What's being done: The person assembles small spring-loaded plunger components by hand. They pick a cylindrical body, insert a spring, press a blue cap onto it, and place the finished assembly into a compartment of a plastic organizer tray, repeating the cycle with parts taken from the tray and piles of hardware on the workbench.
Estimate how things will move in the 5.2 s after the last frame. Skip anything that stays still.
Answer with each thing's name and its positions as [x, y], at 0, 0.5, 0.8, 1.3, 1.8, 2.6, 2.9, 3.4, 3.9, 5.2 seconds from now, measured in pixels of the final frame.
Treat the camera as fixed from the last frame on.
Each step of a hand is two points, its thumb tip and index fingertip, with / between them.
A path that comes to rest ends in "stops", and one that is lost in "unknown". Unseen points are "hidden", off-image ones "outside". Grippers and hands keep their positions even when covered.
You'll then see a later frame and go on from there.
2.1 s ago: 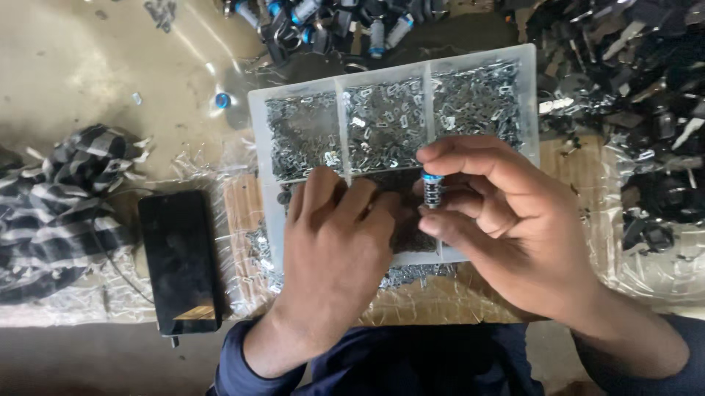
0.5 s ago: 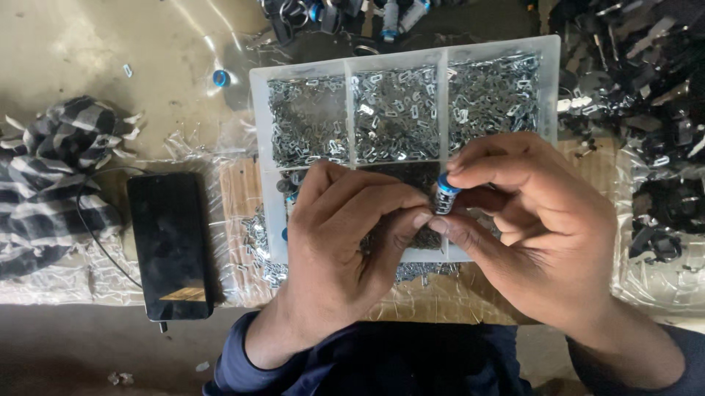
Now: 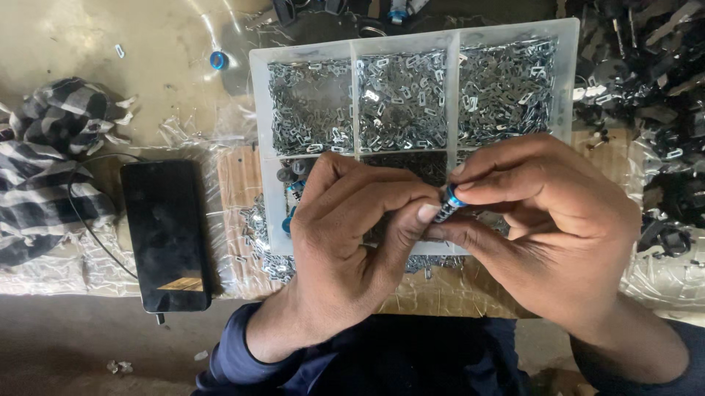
lock cylinder with blue cap: [449, 204] [447, 204] [445, 199] [466, 177] [463, 184] [455, 187] [455, 190] [441, 210] [470, 179] [469, 217]
left hand: [435, 206]/[425, 198] [435, 211]/[423, 204] [443, 215]/[429, 194] [427, 192]/[414, 179] [435, 211]/[428, 198] [420, 204]/[411, 195] [420, 199]/[410, 188] [437, 217]/[423, 212] [424, 205]/[430, 191] [446, 215]/[420, 209]
right hand: [451, 217]/[466, 187] [440, 222]/[461, 192] [438, 214]/[458, 195] [465, 202]/[482, 151] [463, 205]/[479, 156] [452, 211]/[467, 164] [456, 213]/[468, 175] [455, 222]/[463, 204] [469, 204]/[489, 157] [451, 233]/[483, 204]

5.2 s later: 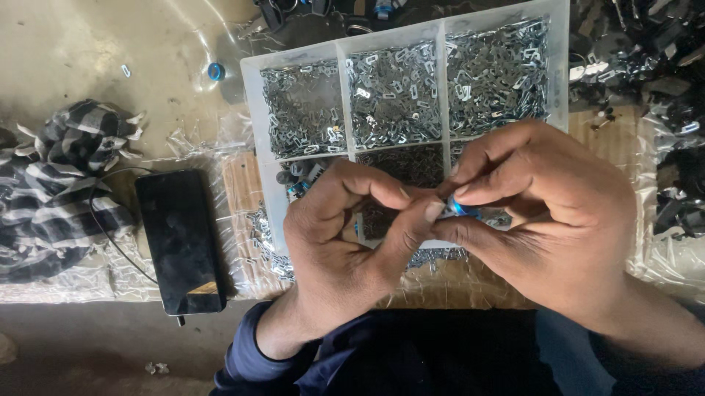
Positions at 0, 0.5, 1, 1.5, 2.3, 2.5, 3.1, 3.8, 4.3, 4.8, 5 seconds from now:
lock cylinder with blue cap: [454, 207] [451, 209] [449, 214] [451, 211] [458, 169] [450, 179] [440, 201] [433, 203] [674, 331] [516, 330] [577, 321]
left hand: [430, 206]/[402, 202] [424, 208]/[397, 210] [425, 211]/[393, 196] [427, 220]/[400, 205] [414, 188]/[415, 169] [421, 197]/[399, 171] [420, 209]/[394, 198] [399, 243]/[373, 199] [575, 137]/[572, 140] [555, 173]/[553, 165] [404, 313]/[399, 307]
right hand: [438, 223]/[465, 192] [435, 227]/[462, 197] [427, 226]/[461, 204] [432, 225]/[462, 203] [457, 193]/[472, 147] [456, 196]/[467, 155] [438, 212]/[448, 189] [432, 228]/[439, 192] [623, 349]/[689, 322] [511, 352]/[533, 324] [565, 343]/[597, 317]

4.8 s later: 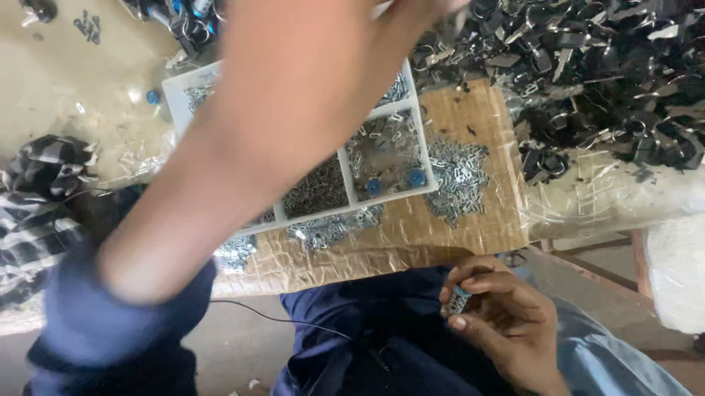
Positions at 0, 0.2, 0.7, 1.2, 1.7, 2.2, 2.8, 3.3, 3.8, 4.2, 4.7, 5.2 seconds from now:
lock cylinder with blue cap: [458, 299] [507, 281] [538, 215] [443, 324] [397, 308] [341, 364] [385, 323] [399, 307] [385, 327] [461, 322] [473, 334] [406, 311]
pair of black-headed keys on a ring: hidden [236, 332] [487, 222] stops
left hand: [379, 124]/[374, 116] [318, 274]/[311, 268] [402, 268]/[414, 251] [350, 304]/[355, 274] [333, 302]/[323, 296] [321, 369]/[299, 326] [328, 286]/[283, 239] [343, 310]/[331, 303] [381, 331]/[374, 320] [430, 296]/[431, 262] [406, 286]/[411, 261] [394, 316]/[381, 307]
right hand: [458, 323]/[470, 289] [502, 304]/[520, 273] [529, 238]/[561, 213] [447, 343]/[450, 304] [397, 332]/[398, 290] [348, 386]/[325, 356] [386, 350]/[380, 303] [401, 331]/[399, 281] [394, 340]/[386, 307] [460, 344]/[461, 304] [471, 356]/[481, 308] [411, 332]/[410, 291]

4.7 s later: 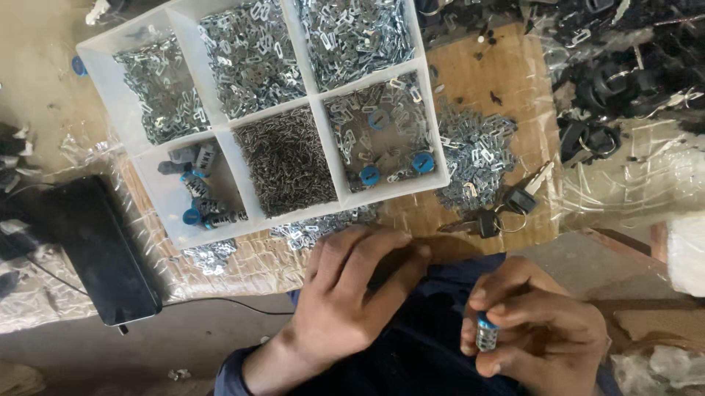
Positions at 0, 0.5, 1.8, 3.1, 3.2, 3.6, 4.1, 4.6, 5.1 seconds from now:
lock cylinder with blue cap: [486, 333] [411, 307] [364, 304] [391, 327] [384, 327] [418, 308] [397, 317] [477, 309] [495, 322]
left hand: [410, 280]/[416, 256] [397, 319]/[382, 314] [284, 301]/[268, 301] [287, 292]/[270, 284] [283, 288]/[274, 292] [381, 327]/[374, 325] [388, 335]/[378, 332] [431, 289]/[433, 247] [411, 275]/[418, 246]
right hand: [482, 356]/[495, 307] [416, 328]/[415, 286] [365, 327]/[359, 278] [395, 350]/[388, 299] [395, 347]/[386, 298] [417, 334]/[416, 284] [406, 333]/[404, 295] [468, 334]/[475, 289] [491, 346]/[504, 299]

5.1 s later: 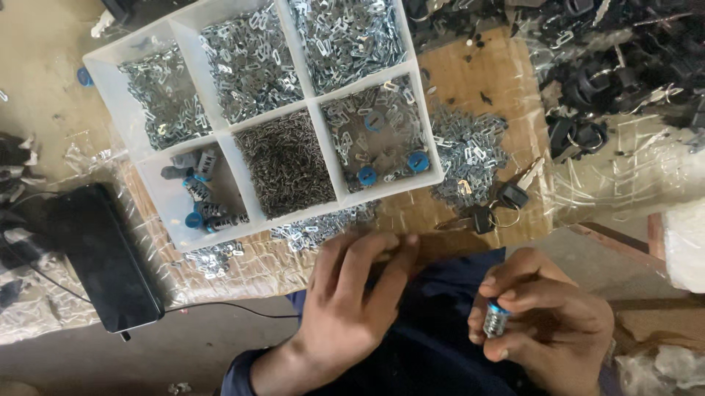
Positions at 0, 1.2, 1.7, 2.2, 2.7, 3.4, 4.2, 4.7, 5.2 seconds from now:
lock cylinder with blue cap: [496, 319] [406, 297] [406, 334] [528, 257] [367, 307] [366, 332] hidden hidden hidden
pair of black-headed keys on a ring: [498, 208] [498, 208] [498, 208] [393, 291] [315, 347] [329, 368] hidden hidden hidden
lock cylinder with blue cap: hidden hidden hidden hidden hidden hidden [289, 185] [277, 147] [291, 168]
left hand: [411, 274]/[417, 245] [388, 315]/[385, 313] [409, 343]/[410, 305] [415, 280]/[383, 252] [328, 348]/[311, 339] [325, 357]/[333, 346] [256, 187]/[228, 170] [277, 151]/[255, 138] [312, 193]/[267, 171]
right hand: [492, 343]/[503, 295] [405, 323]/[408, 278] [428, 367]/[412, 323] [527, 271]/[533, 259] [377, 307]/[375, 287] [372, 327]/[367, 293] [317, 164]/[291, 147] [349, 100]/[328, 100] [331, 167]/[301, 147]

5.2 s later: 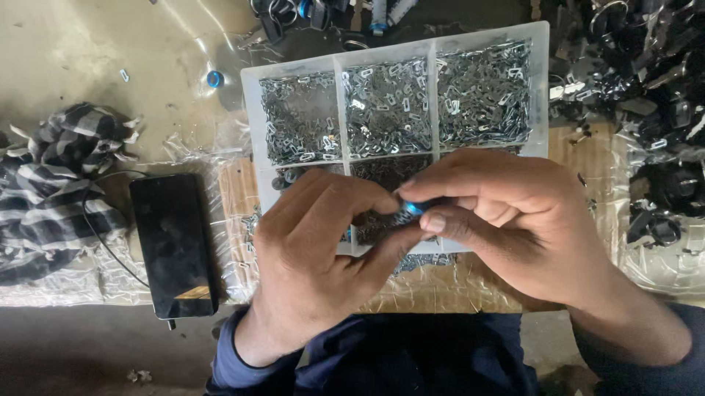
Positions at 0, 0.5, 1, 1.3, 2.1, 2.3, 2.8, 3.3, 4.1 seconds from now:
lock cylinder with blue cap: [410, 208] [438, 186] [436, 203] [436, 210] [436, 220] [436, 220] [442, 185] [445, 192] [432, 205]
left hand: [416, 232]/[383, 205] [391, 215]/[396, 200] [415, 219]/[408, 205] [406, 223]/[394, 203] [411, 221]/[384, 220] [411, 222]/[383, 221] [412, 191]/[411, 177] [426, 208]/[414, 192] [410, 224]/[384, 208]
right hand: [436, 212]/[417, 189] [456, 187]/[447, 157] [447, 218]/[449, 175] [447, 225]/[450, 184] [435, 237]/[448, 203] [432, 236]/[447, 205] [446, 203]/[458, 157] [445, 211]/[454, 175] [439, 219]/[442, 197]

